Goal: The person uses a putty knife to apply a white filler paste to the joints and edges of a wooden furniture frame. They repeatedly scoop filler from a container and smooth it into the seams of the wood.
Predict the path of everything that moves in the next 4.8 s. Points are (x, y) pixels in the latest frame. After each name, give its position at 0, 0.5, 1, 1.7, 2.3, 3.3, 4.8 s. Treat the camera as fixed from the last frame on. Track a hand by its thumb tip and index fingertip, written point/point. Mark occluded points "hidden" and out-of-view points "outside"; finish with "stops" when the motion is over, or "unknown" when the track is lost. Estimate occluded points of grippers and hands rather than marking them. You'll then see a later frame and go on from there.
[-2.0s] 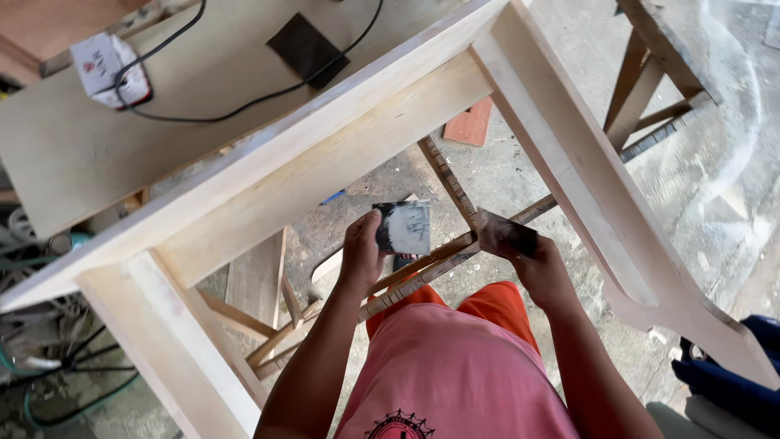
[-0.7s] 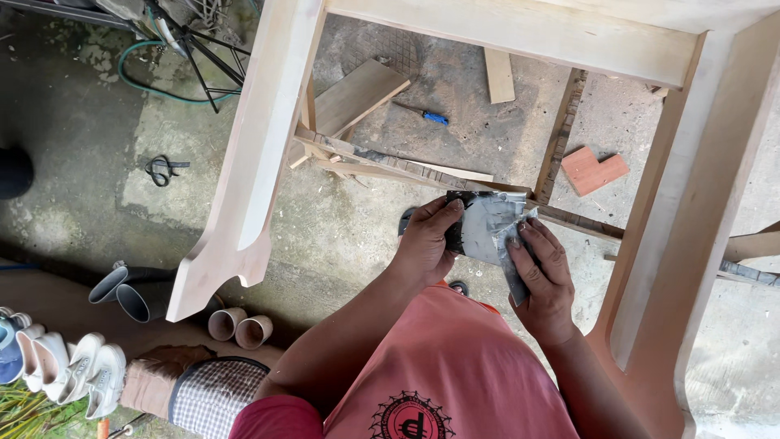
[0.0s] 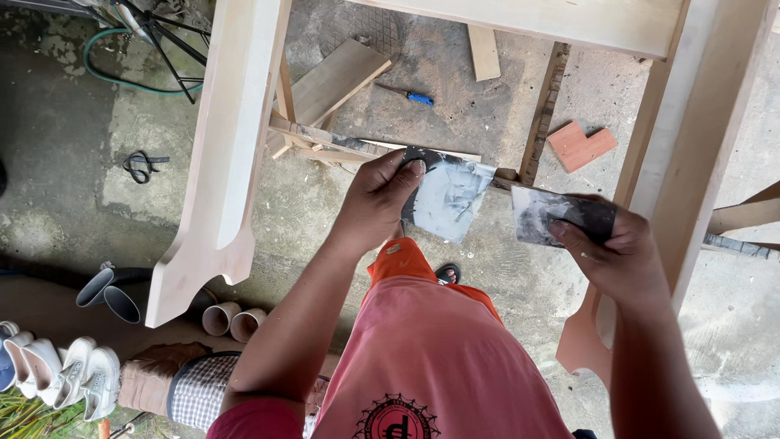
metal scraper loaded with filler: (446, 195) (375, 134) (288, 94) (175, 112) (197, 108) (202, 92) (202, 91)
dark metal putty scraper: (561, 218) (456, 148) (347, 114) outside (295, 6) outside (291, 4)
left hand: (422, 166)/(420, 184) (359, 98)/(349, 125) (266, 63)/(270, 89) (137, 108)/(143, 105) (165, 102)/(172, 97) (178, 83)/(187, 75) (178, 80)/(188, 72)
right hand: (553, 228)/(556, 218) (463, 149)/(458, 142) (350, 115)/(348, 107) outside (299, 6)/(300, 8) outside (293, 8)/(296, 17)

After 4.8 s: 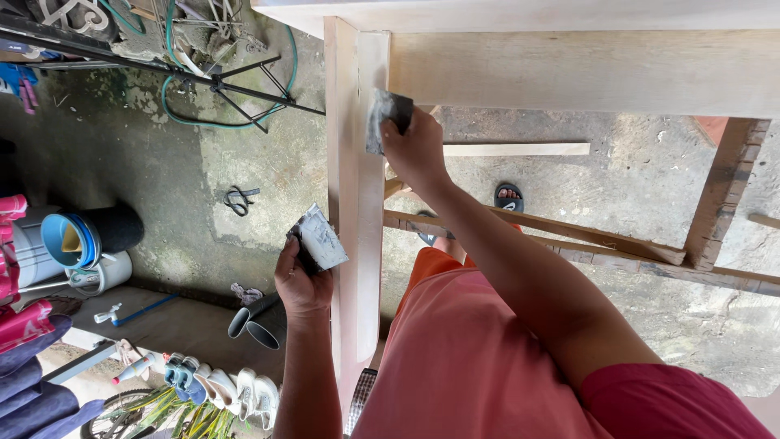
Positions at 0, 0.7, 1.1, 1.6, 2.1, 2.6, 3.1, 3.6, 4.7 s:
dark metal putty scraper: (389, 121) (389, 106) (389, 101) (377, 101) (372, 119) (387, 94) (396, 84) (383, 84) (401, 113)
right hand: (391, 123)/(397, 136) (394, 108)/(394, 113) (391, 106)/(399, 110) (378, 107)/(390, 117) (376, 126)/(377, 136) (388, 95)/(405, 109) (394, 89)/(404, 94) (381, 87)/(396, 97) (399, 117)/(415, 126)

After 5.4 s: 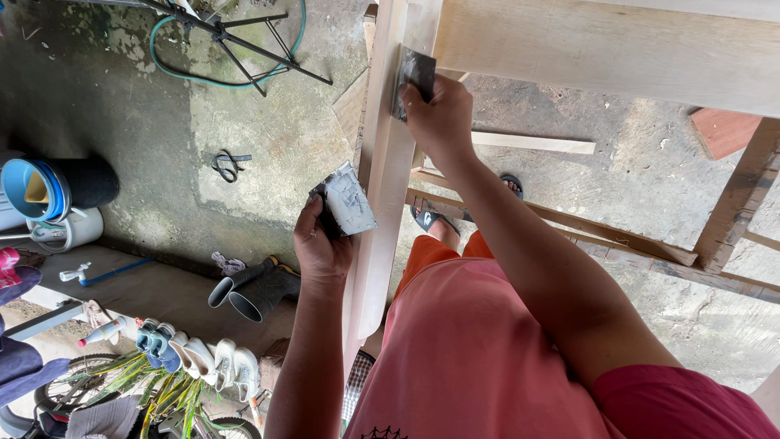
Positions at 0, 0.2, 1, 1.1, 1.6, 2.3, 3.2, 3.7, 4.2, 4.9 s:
metal scraper loaded with filler: (344, 202) (342, 202) (341, 204) (342, 204) (340, 206) (340, 205) (339, 202) (335, 191) (327, 227) (297, 241)
dark metal putty scraper: (413, 83) (409, 122) (421, 69) (419, 73) (432, 76) (440, 109) (412, 106) (401, 189) (377, 216) (376, 253)
left hand: (320, 199)/(321, 184) (317, 200)/(324, 186) (317, 203)/(322, 188) (318, 203)/(322, 187) (316, 203)/(321, 189) (317, 200)/(323, 186) (318, 200)/(325, 184) (305, 195)/(313, 182) (283, 230)/(295, 210) (250, 244)/(261, 232)
right hand: (409, 90)/(420, 113) (412, 126)/(415, 146) (426, 79)/(443, 88) (421, 83)/(436, 102) (435, 84)/(452, 97) (441, 110)/(443, 123) (411, 111)/(410, 128) (417, 202)/(402, 197) (391, 241)/(365, 223) (368, 238)/(373, 228)

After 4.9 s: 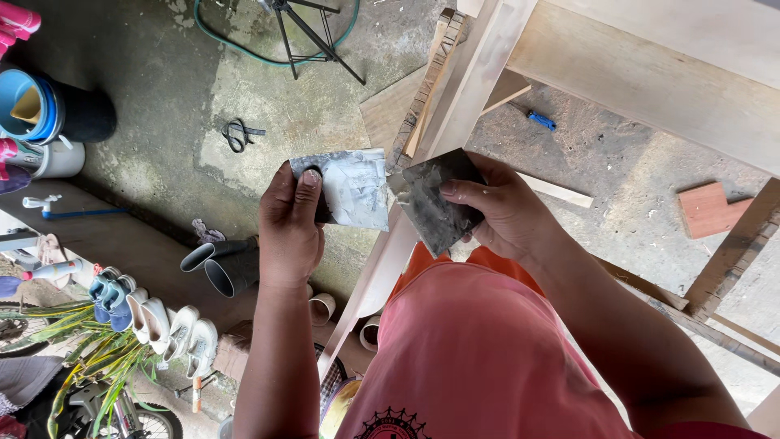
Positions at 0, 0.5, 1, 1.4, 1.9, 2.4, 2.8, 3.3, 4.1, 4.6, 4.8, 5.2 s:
metal scraper loaded with filler: (342, 188) (352, 194) (371, 177) (354, 154) (361, 174) (361, 174) (366, 177) (366, 179) stops
dark metal putty scraper: (439, 200) (436, 175) (440, 194) (508, 150) (456, 166) (451, 152) (452, 148) (453, 137) (456, 125) (465, 114) (453, 113) (461, 118)
left hand: (298, 177)/(310, 169) (312, 177)/(329, 175) (341, 153)/(355, 167) (329, 139)/(337, 136) (344, 160)/(353, 150) (347, 163)/(356, 150) (350, 161)/(360, 152) stops
right hand: (436, 183)/(442, 176) (446, 172)/(450, 175) (445, 197)/(448, 196) (509, 151)/(518, 151) (463, 166)/(462, 153) (457, 153)/(456, 138) (456, 154)/(453, 132) (455, 140)/(452, 124) (463, 129)/(457, 138) (464, 117)/(461, 122) (453, 125)/(449, 126) (467, 121)/(463, 131)

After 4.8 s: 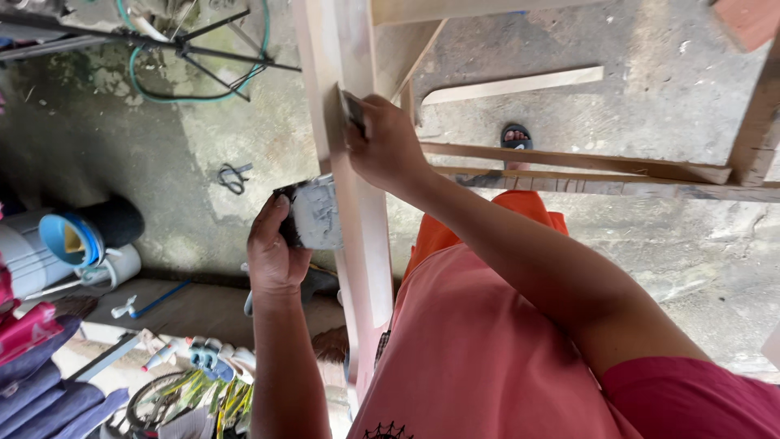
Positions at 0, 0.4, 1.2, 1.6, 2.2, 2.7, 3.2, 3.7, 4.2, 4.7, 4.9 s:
dark metal putty scraper: (350, 113) (367, 108) (366, 99) (396, 88) (370, 101) (360, 87) (395, 142) (364, 163) (382, 165) (386, 168) (366, 149)
left hand: (286, 207)/(293, 194) (289, 207)/(295, 193) (292, 199)/(296, 196) (291, 201)/(295, 197) (291, 203)/(292, 199) (293, 201)/(296, 197) (294, 203)/(301, 189) (298, 199)/(306, 186) (293, 201)/(302, 185) stops
right hand: (355, 128)/(355, 127) (376, 106)/(376, 121) (376, 106)/(381, 116) (403, 91)/(412, 104) (381, 106)/(390, 115) (370, 92)/(375, 107) (402, 145)/(398, 153) (365, 169)/(357, 161) (392, 170)/(394, 186) (391, 169)/(390, 183) (370, 160)/(368, 166)

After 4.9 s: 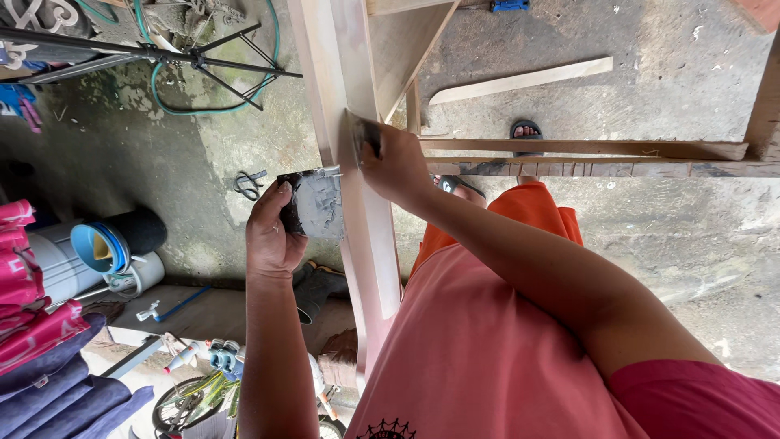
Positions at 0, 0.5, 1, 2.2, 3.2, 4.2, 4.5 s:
metal scraper loaded with filler: (312, 204) (312, 199) (307, 216) (325, 247) (320, 242) (341, 256) (339, 257)
dark metal putty scraper: (362, 137) (361, 156) (383, 179) (382, 173) (361, 193) outside (358, 65)
left hand: (288, 192)/(297, 177) (286, 189)/(294, 173) (288, 206)/(298, 191) (305, 234)/(314, 221) (300, 235)/(307, 222) (317, 241)/(332, 226) (317, 239)/(327, 225)
right hand: (367, 147)/(365, 154) (365, 164)/(370, 178) (391, 179)/(391, 187) (389, 174)/(385, 180) (366, 203)/(359, 199) outside outside

